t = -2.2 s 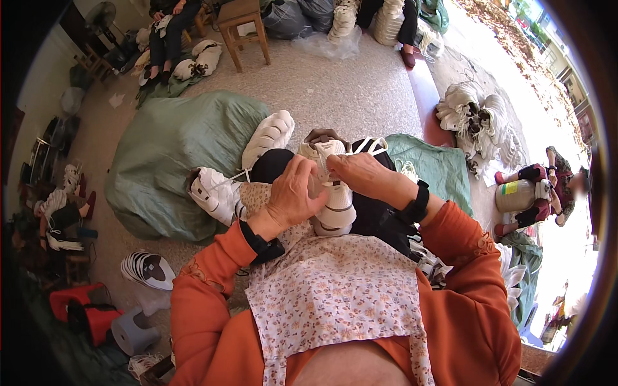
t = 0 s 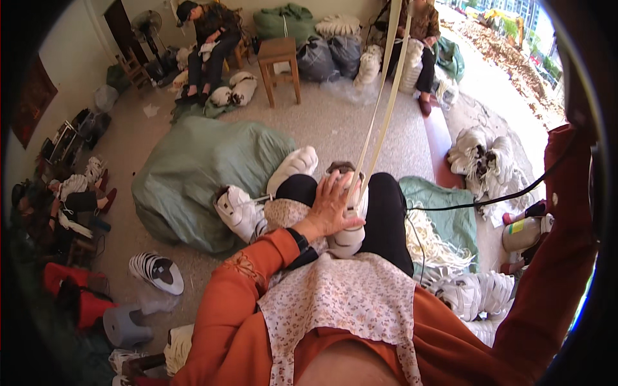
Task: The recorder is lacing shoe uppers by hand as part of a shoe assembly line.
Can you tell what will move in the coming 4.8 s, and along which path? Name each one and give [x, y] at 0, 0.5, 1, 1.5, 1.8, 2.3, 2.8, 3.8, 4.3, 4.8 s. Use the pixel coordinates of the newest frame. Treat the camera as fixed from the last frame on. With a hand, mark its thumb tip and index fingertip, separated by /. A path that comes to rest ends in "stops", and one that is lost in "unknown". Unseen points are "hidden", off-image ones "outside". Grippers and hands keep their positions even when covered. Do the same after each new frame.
flat cream shoelace: hidden [366, 182] [376, 172] [347, 190] [347, 192] [347, 193] [349, 194] [347, 186] [349, 182] [353, 179]
left hand: [360, 223]/[358, 182] [360, 222]/[356, 184] [361, 192]/[360, 187] [352, 171]/[355, 177] [336, 215]/[343, 181] [345, 229]/[349, 177] [353, 230]/[347, 177] [346, 211]/[339, 171] [336, 197]/[340, 183] [350, 193]/[347, 187]

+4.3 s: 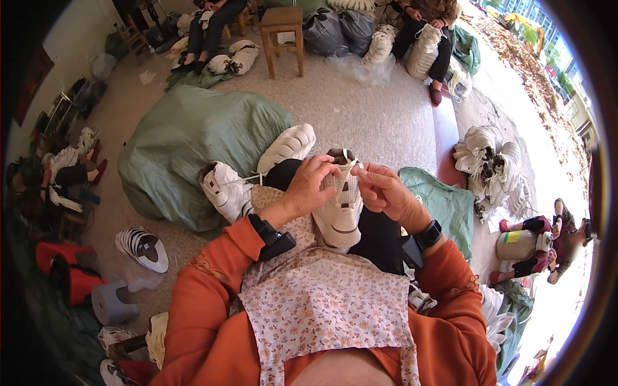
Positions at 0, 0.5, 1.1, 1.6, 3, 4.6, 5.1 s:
flat cream shoelace: [346, 175] [351, 173] [349, 195] [345, 200] [352, 205] [341, 195] [327, 195]
left hand: [330, 189]/[336, 173] [346, 187]/[344, 180] [336, 165]/[350, 177] [186, 178]/[199, 183] [351, 199]/[350, 196] [305, 165]/[305, 164] [251, 172]/[252, 160]
right hand: [361, 170]/[352, 174] [362, 176]/[352, 181] [388, 190]/[391, 188] [452, 205]/[452, 205] [364, 205]/[363, 202] [364, 203]/[356, 196] [382, 204]/[370, 189]

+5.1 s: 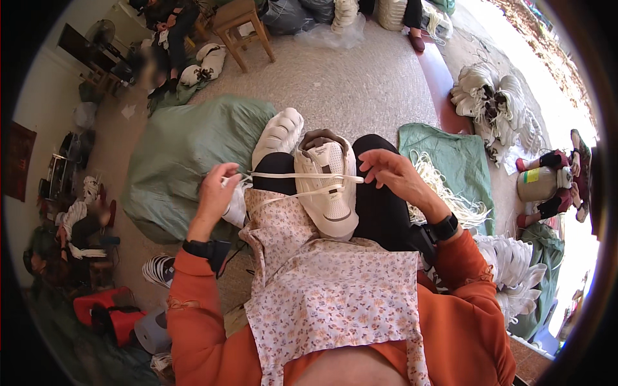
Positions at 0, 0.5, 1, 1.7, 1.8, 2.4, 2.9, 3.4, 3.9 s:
flat cream shoelace: [321, 179] [327, 179] [324, 176] [319, 185] [320, 185] [330, 185] [328, 187] [318, 195] [326, 190]
left hand: [236, 178]/[234, 166] [307, 169]/[297, 177] [298, 154]/[290, 170] [314, 210]/[321, 197] [320, 210]/[326, 196] [246, 178]/[256, 178] [132, 225]/[134, 216] [249, 183]/[258, 189] [315, 187]/[309, 194]
right hand: [378, 177]/[361, 164] [360, 175]/[356, 170] [350, 197]/[336, 159] [329, 158]/[331, 156] [328, 157]/[330, 155] [485, 126]/[477, 130] [476, 162]/[477, 161] [335, 184]/[337, 180] [338, 180]/[343, 179]

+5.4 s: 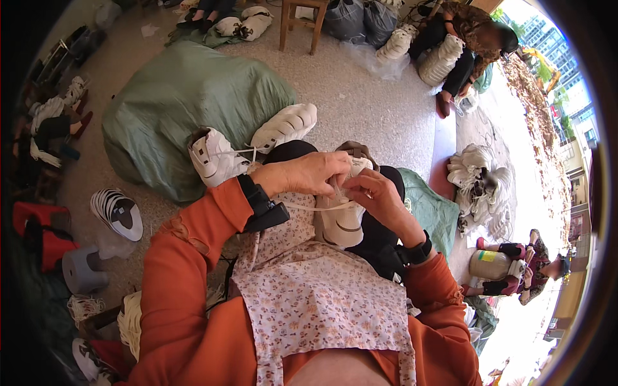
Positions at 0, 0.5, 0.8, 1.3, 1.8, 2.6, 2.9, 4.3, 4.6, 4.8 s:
flat cream shoelace: [338, 201] [368, 188] [370, 190] [358, 187] [343, 189] [356, 187] [355, 190] [361, 197] stops
left hand: [330, 196]/[337, 182] [345, 211]/[338, 196] [344, 208]/[339, 201] [336, 197]/[333, 193] [333, 199]/[331, 195] [367, 228]/[380, 217] [337, 192]/[338, 201] [359, 190]/[359, 186] stops
right hand: [352, 195]/[349, 187] [417, 152]/[418, 152] [409, 157]/[399, 163] [405, 160]/[403, 162] [484, 174]/[484, 178] [513, 190]/[511, 179] [498, 197]/[497, 192] [370, 197]/[369, 190] [373, 195]/[373, 178] [371, 195]/[375, 181]

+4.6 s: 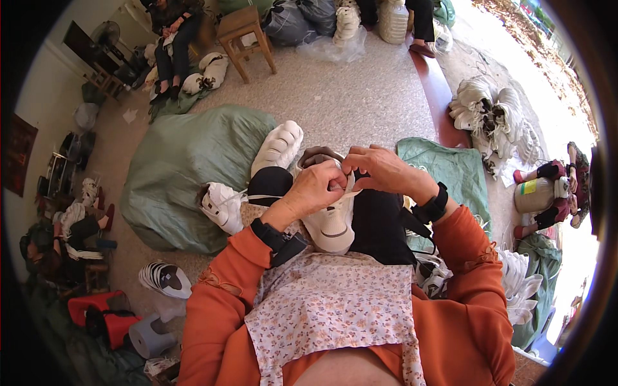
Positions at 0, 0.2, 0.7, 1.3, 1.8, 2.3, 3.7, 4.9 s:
flat cream shoelace: [349, 191] [348, 192] [332, 193] [324, 194] [316, 193] [318, 201] [319, 198] [323, 199]
left hand: [341, 190]/[340, 184] [342, 189]/[341, 184] [235, 138]/[234, 140] [289, 217]/[296, 215] [262, 185]/[278, 188] [168, 228]/[172, 221] [308, 198]/[307, 201] [315, 199]/[311, 192]
right hand: [355, 188]/[348, 172] [354, 189]/[351, 174] [353, 187]/[353, 175] [341, 183]/[342, 177] [334, 178]/[334, 174] [510, 151]/[503, 157] [326, 205]/[325, 198] [325, 209]/[326, 202]

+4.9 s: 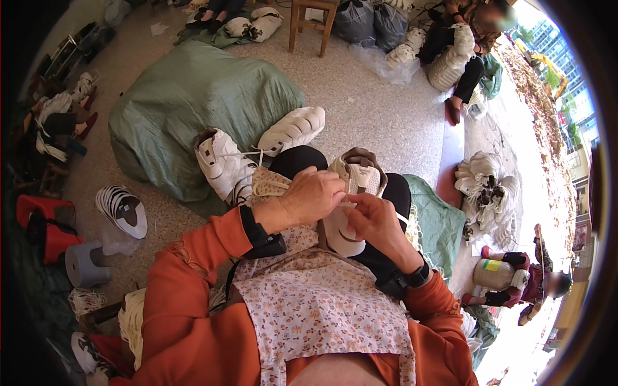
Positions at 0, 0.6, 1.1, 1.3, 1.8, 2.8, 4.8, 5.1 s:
flat cream shoelace: [348, 200] [343, 201] [369, 196] [363, 192] [370, 190] [373, 204] [361, 197] [362, 196]
left hand: [340, 197]/[338, 188] [345, 199]/[343, 187] [349, 209]/[346, 200] [343, 213]/[339, 202] [357, 205]/[362, 187] [90, 146]/[99, 139] [338, 184]/[334, 179] [335, 186]/[332, 182]
right hand: [348, 211]/[347, 203] [353, 194]/[351, 190] [418, 155]/[408, 163] [474, 155]/[473, 157] [542, 198]/[542, 193] [410, 211]/[398, 210] [421, 225]/[416, 228] [402, 222]/[399, 225]

